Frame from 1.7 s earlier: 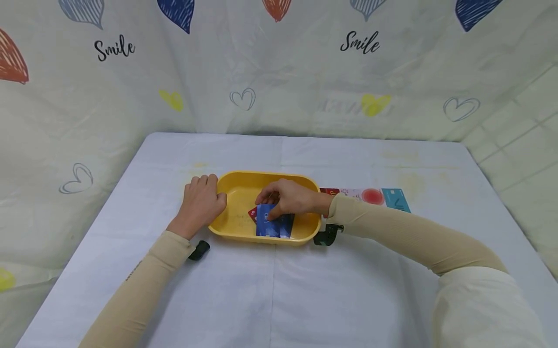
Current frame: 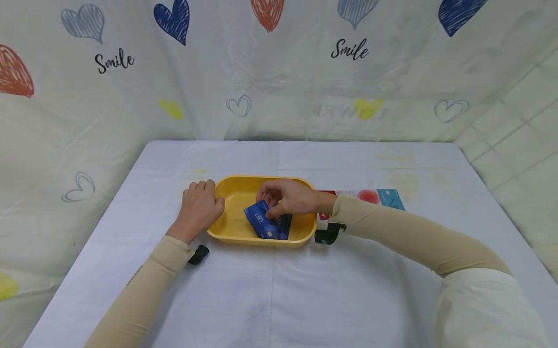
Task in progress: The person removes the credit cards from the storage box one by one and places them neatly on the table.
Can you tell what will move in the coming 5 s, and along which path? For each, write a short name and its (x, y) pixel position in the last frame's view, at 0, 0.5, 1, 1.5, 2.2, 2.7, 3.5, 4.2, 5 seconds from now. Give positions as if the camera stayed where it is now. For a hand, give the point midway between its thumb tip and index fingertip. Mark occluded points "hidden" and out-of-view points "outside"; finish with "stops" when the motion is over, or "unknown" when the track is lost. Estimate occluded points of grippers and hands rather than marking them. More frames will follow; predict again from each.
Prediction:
blue VIP card: (262, 220) (267, 218) (273, 211) (283, 205) (294, 202) (303, 201) (327, 191) (348, 188) (367, 187)
right hand: (269, 210) (271, 205) (281, 198) (290, 193) (302, 190) (312, 187) (339, 178) (360, 175) (380, 176)

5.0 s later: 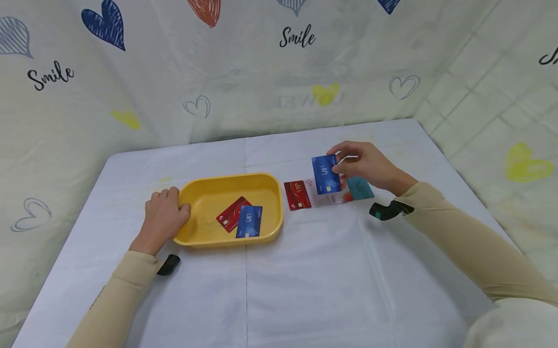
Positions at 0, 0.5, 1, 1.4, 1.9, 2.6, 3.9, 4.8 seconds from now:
blue VIP card: (326, 174) (340, 172) (352, 172) (364, 172) (374, 175) (379, 178) (373, 181) (373, 181)
right hand: (338, 162) (353, 159) (365, 157) (377, 157) (385, 161) (391, 165) (390, 157) (350, 152)

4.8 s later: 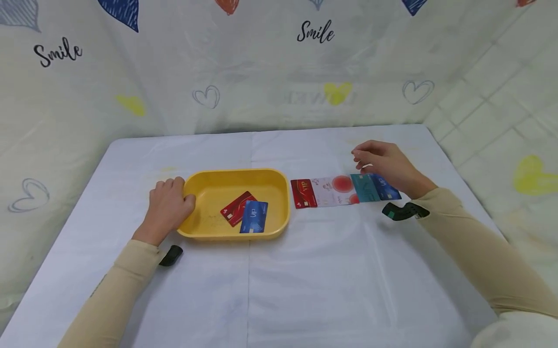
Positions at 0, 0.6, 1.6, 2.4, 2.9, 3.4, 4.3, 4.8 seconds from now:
right hand: (362, 153) (340, 154) (305, 160) (277, 180) (261, 189) (254, 196) (249, 210) (251, 211)

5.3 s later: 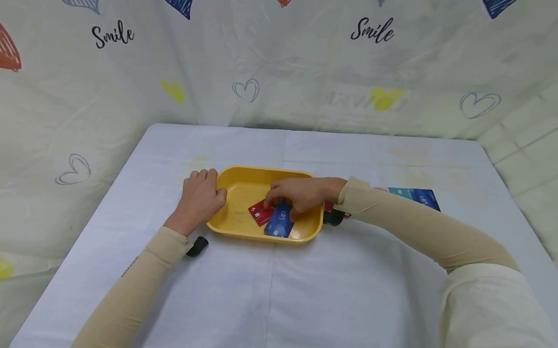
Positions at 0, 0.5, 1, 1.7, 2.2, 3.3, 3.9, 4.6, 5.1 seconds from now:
blue VIP card: (280, 220) (281, 218) (280, 218) (274, 219) (270, 218) (274, 207) (288, 205) (304, 203) (314, 202)
right hand: (284, 216) (281, 207) (281, 206) (278, 209) (276, 211) (281, 196) (295, 193) (314, 189) (325, 186)

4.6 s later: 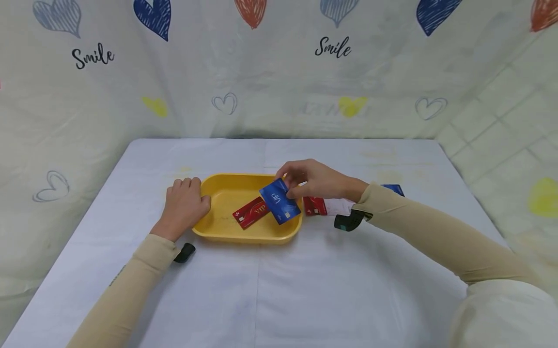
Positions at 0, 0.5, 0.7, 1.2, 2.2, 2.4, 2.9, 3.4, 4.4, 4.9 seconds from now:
blue VIP card: (280, 201) (289, 199) (292, 198) (298, 203) (321, 209) (325, 210) (324, 217) (322, 221) (318, 230) (318, 232)
right hand: (289, 188) (299, 185) (302, 184) (310, 189) (334, 196) (338, 198) (337, 206) (336, 210) (333, 220) (333, 223)

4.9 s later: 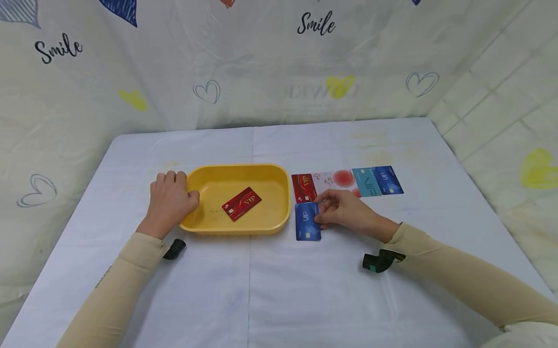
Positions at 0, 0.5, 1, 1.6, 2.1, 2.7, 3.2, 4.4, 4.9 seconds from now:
right hand: (323, 212) (326, 209) (321, 191) (293, 175) (263, 166) (244, 162) (239, 172) (225, 192) (231, 204)

